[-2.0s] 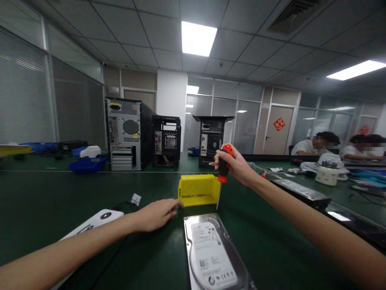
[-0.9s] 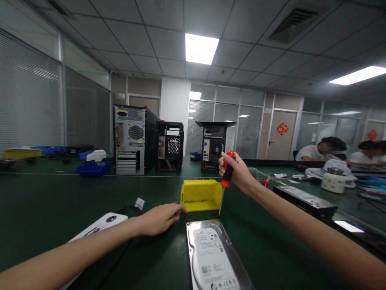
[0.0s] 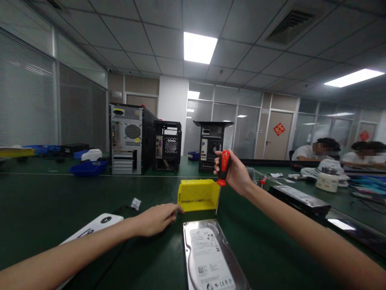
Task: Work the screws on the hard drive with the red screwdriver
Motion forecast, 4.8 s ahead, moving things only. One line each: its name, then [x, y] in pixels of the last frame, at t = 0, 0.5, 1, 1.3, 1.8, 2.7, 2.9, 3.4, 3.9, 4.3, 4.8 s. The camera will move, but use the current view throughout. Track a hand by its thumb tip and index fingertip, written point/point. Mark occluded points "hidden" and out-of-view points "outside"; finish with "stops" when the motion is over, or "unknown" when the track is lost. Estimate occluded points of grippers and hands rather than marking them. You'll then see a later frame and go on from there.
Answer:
left hand: [176, 219]/[183, 214] [177, 219]/[183, 215] [177, 218]/[184, 214] [177, 218]/[183, 214] [178, 217]/[185, 213] [179, 217]/[185, 213] [179, 217]/[185, 213] [178, 217]/[184, 214] [185, 211]/[187, 213] [191, 246]/[192, 219] [189, 245]/[192, 222]
right hand: [231, 150]/[220, 155] [232, 150]/[221, 157] [222, 155]/[220, 159] [221, 157]/[219, 158] [221, 157]/[215, 150] [222, 156]/[219, 152] [226, 152]/[218, 151] [221, 154]/[219, 155] [227, 152]/[218, 153] [222, 154]/[220, 156] [225, 150]/[215, 156]

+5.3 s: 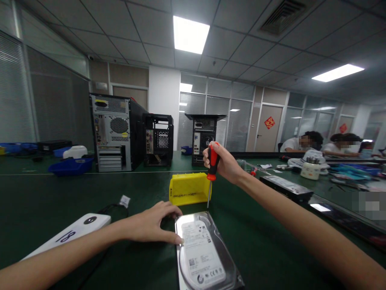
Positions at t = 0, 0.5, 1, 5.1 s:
red and black screwdriver: [212, 173] [211, 173] [212, 173] [232, 172]
right hand: [214, 144]/[210, 148] [215, 144]/[208, 149] [213, 146]/[209, 149] [230, 152]/[230, 155]

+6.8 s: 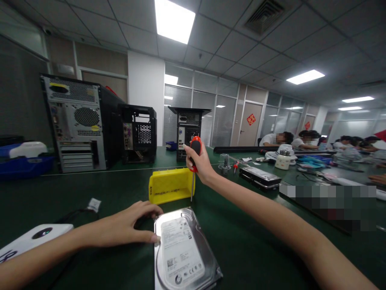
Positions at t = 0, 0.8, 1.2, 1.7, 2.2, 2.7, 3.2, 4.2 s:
red and black screwdriver: [195, 165] [193, 166] [194, 166] [194, 165] [193, 165] [187, 168] [187, 167] [190, 165]
right hand: [187, 148]/[193, 147] [194, 143]/[192, 137] [189, 145]/[195, 138] [189, 139]/[191, 139] [186, 139]/[188, 140] [187, 136]/[183, 141] [188, 132]/[181, 141] [187, 135]/[185, 140]

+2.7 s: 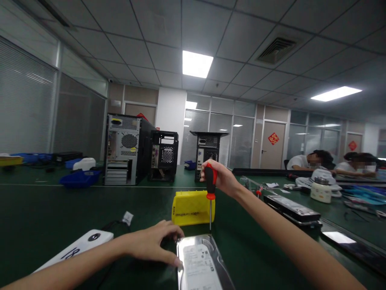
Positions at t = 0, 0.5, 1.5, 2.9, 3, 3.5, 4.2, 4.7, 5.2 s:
left hand: [177, 266]/[185, 239] [177, 266]/[185, 237] [178, 268]/[185, 240] [182, 261]/[188, 239] [182, 261]/[188, 239] [181, 260]/[187, 238] [184, 261]/[186, 236] [185, 239]/[184, 223] [184, 239]/[185, 225]

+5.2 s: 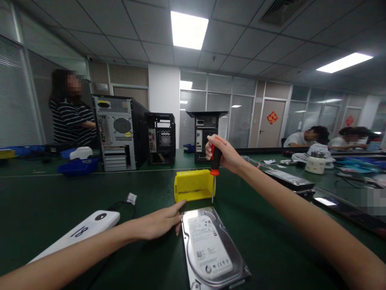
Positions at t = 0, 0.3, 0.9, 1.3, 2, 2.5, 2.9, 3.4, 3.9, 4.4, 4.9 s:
red and black screwdriver: [215, 168] [216, 167] [223, 164] [220, 164] [217, 166] stops
left hand: [187, 212]/[188, 200] [187, 214]/[191, 206] [187, 209]/[189, 214] unknown

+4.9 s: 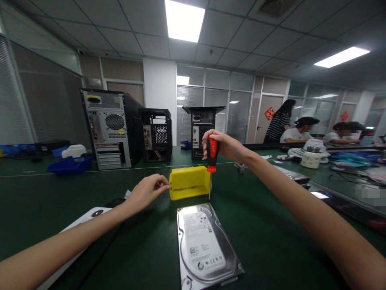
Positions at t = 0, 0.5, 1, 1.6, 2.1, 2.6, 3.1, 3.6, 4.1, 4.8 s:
left hand: [170, 186]/[168, 187] [170, 187]/[170, 184] [170, 187]/[168, 185] [169, 189]/[168, 185] [169, 186]/[168, 184] [164, 175]/[160, 175] [172, 214]/[164, 219] stops
right hand: [212, 137]/[207, 139] [210, 138]/[206, 140] [208, 141]/[209, 142] [205, 143]/[207, 143] [208, 136]/[201, 142] [205, 150]/[208, 147] [209, 146]/[206, 141] [213, 144]/[204, 138] [215, 137]/[202, 137] [208, 142]/[200, 138]

